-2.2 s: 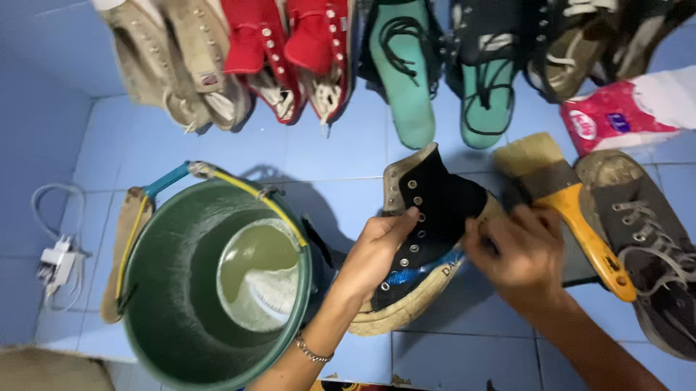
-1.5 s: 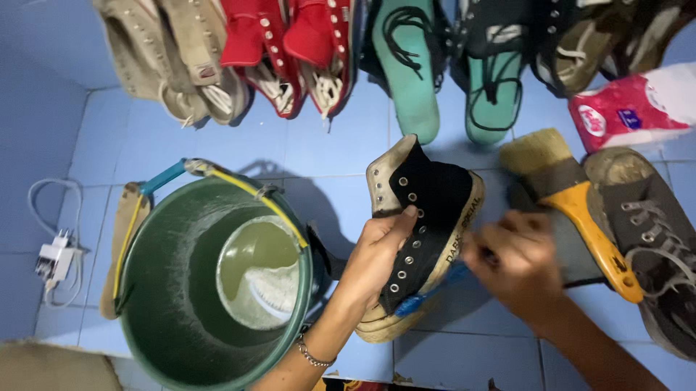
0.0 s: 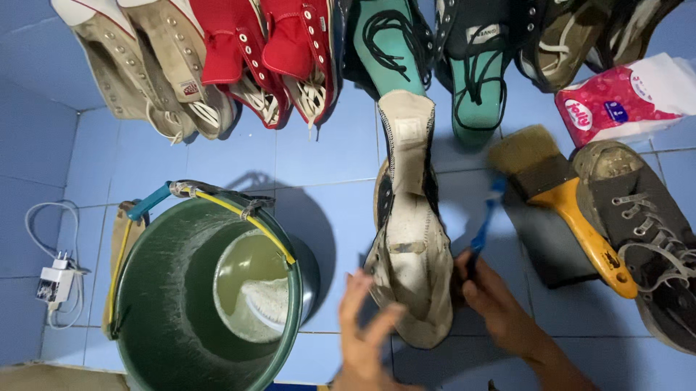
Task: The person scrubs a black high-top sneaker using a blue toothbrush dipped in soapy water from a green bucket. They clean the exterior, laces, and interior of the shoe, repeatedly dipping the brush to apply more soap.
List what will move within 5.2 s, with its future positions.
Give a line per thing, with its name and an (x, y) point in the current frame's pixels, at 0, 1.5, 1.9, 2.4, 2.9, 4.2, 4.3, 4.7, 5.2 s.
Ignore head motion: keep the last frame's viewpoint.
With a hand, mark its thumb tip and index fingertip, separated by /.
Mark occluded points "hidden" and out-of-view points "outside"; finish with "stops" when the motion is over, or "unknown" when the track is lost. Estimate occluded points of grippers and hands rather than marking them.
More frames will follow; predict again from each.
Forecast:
black high-top sneaker: (413, 244) (416, 244) (407, 238) (411, 233) (416, 236) (380, 219) stops
blue toothbrush: (484, 226) (514, 219) (461, 262) (521, 269) (547, 268) (281, 275) (250, 272) hidden hidden
left hand: (412, 362)/(386, 295) (418, 345)/(394, 327) (428, 379)/(359, 257) (411, 291)/(387, 258) (411, 330)/(397, 307) outside outside outside/(193, 387) outside/(190, 386)
right hand: (465, 288)/(458, 283) (491, 262)/(489, 256) (455, 290)/(443, 277) (469, 283)/(462, 284) (484, 280)/(467, 274) (345, 313)/(325, 278) (304, 297)/(288, 273) (272, 273)/(281, 276) (282, 268)/(289, 276)

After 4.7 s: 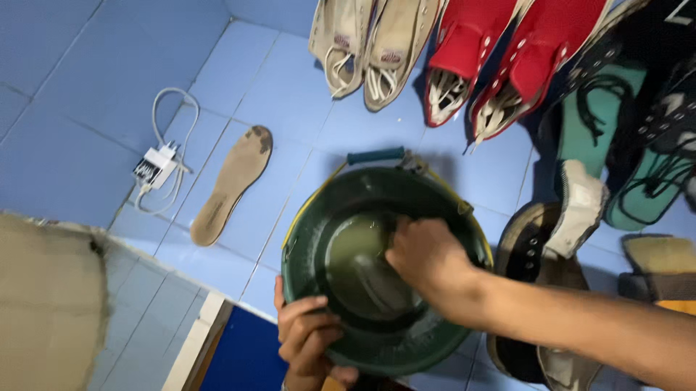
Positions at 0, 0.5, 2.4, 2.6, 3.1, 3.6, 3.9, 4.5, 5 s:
black high-top sneaker: (544, 272) (544, 272) (544, 272) (556, 299) (550, 332) (538, 335) (531, 331) (535, 350) (530, 348)
blue toothbrush: hidden hidden (453, 266) (559, 283) outside (556, 390) (564, 336) (601, 362) (653, 340)
left hand: (346, 385)/(341, 340) (330, 352)/(338, 337) outside outside/(563, 389) (556, 318)/(530, 341) (535, 307)/(516, 327) (522, 306)/(512, 322) (532, 311)/(527, 337) (524, 308)/(522, 336)
right hand: (405, 262)/(407, 268) (415, 262)/(416, 271) (506, 304)/(483, 281) (628, 347)/(582, 313) outside (590, 377)/(599, 360) (581, 355)/(595, 343) (620, 366)/(652, 339) (685, 329)/outside

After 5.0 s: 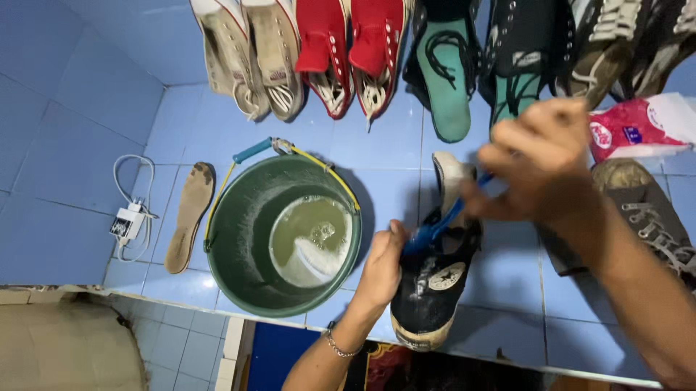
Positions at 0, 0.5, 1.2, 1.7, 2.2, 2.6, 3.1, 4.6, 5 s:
black high-top sneaker: (435, 272) (432, 272) (439, 260) (442, 261) (447, 247) (440, 256) (429, 268) (438, 250) (444, 252)
blue toothbrush: (448, 217) (451, 259) (462, 229) (456, 302) (469, 264) (454, 234) (424, 267) (446, 283) (459, 293)
left hand: (400, 235)/(414, 260) (408, 234)/(430, 267) (393, 210)/(405, 250) (369, 209)/(391, 251) (373, 216)/(398, 258) (374, 210)/(388, 255) (364, 223)/(389, 257) (351, 215)/(371, 259) (356, 220)/(379, 265)
right hand: (460, 200)/(491, 187) (461, 215)/(492, 199) (470, 211)/(510, 209) (480, 250)/(494, 258) (493, 255)/(504, 260) (477, 229)/(492, 230) (463, 223)/(473, 234) (472, 262)/(488, 276) (479, 254)/(491, 266)

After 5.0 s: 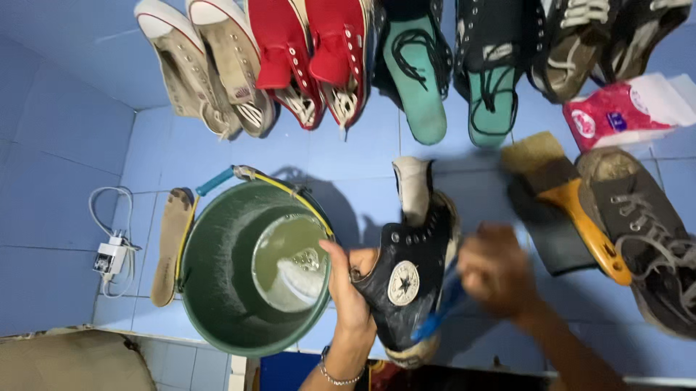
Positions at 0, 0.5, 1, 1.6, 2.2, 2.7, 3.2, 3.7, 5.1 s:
black high-top sneaker: (413, 277) (408, 269) (412, 277) (411, 265) (405, 258) (411, 256) (414, 261) (413, 260) (419, 265)
blue toothbrush: (444, 304) (443, 263) (425, 265) (420, 243) (430, 269) (453, 264) (451, 316) (432, 289) (414, 260)
left hand: (323, 244)/(353, 289) (324, 254)/(354, 293) (333, 259)/(359, 299) (333, 282)/(370, 310) (322, 277)/(366, 306) (320, 270)/(363, 298) (323, 268)/(365, 295) (323, 264)/(362, 298) (326, 295)/(369, 314)
right hand: (461, 260)/(475, 271) (468, 262)/(475, 270) (453, 225)/(464, 244) (447, 233)/(456, 248) (456, 240)/(461, 259) (470, 244)/(482, 265) (470, 254)/(482, 274) (452, 249)/(452, 257) (451, 276)/(466, 287)

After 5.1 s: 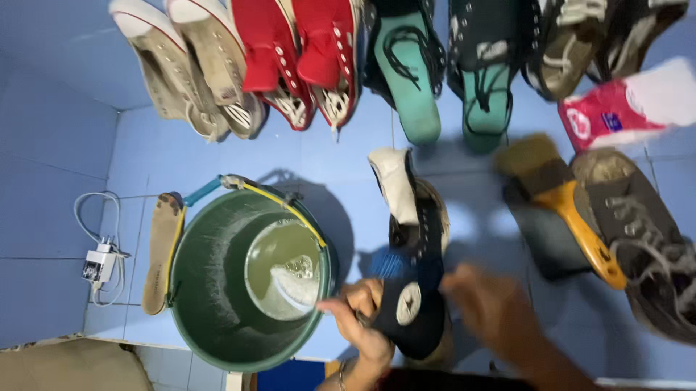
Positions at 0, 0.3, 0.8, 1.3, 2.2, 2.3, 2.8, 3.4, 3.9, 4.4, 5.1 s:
black high-top sneaker: (416, 277) (416, 275) (416, 269) (412, 277) (413, 275) (416, 280) (411, 276) (415, 261) (414, 269) (414, 269) (430, 267)
blue toothbrush: (411, 270) (430, 264) (435, 265) (448, 269) (457, 292) (448, 329) (467, 293) (504, 236) (507, 242) (512, 256) (497, 273)
left hand: (321, 309)/(366, 327) (317, 315)/(368, 332) (321, 308)/(367, 326) (309, 325)/(359, 334) (309, 321)/(358, 333) (312, 318)/(360, 333) (313, 311)/(362, 329) (421, 342)/(425, 349) (447, 330)/(404, 327) (375, 316)/(361, 345) (387, 310)/(391, 325)
right hand: (448, 288)/(463, 299) (463, 290)/(469, 298) (468, 304)/(463, 308) (477, 286)/(480, 299) (475, 287)/(483, 293) (472, 295)/(478, 299) (488, 281)/(493, 283) (465, 296)/(486, 288) (462, 298)/(493, 302) (473, 308)/(500, 312) (477, 323)/(498, 329)

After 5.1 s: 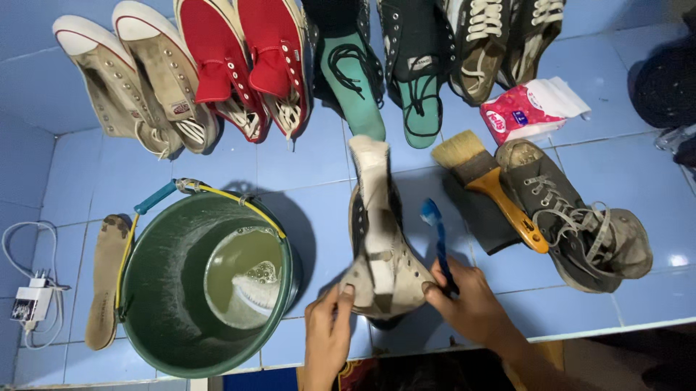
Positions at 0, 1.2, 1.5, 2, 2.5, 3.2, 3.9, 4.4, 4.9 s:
black high-top sneaker: (383, 248) (382, 280) (385, 287) (384, 282) (384, 283) (384, 287) (384, 260) (344, 275) (317, 283)
blue toothbrush: (440, 244) (417, 292) (416, 311) (411, 295) (393, 262) (407, 306) (424, 143) (393, 280) (279, 206)
left hand: (349, 292)/(353, 308) (377, 276)/(373, 291) (371, 272)/(372, 286) (357, 272)/(356, 297) (353, 271)/(354, 296) (344, 278)/(343, 307) (354, 379)/(347, 346) (338, 308)/(342, 300) outside
right hand: (429, 292)/(447, 293) (436, 249)/(445, 266) (430, 261)/(440, 275) (430, 263)/(435, 278) (417, 208)/(426, 219) (435, 247)/(433, 255) (400, 188)/(414, 181) (404, 303)/(390, 288) (316, 223)/(300, 205)

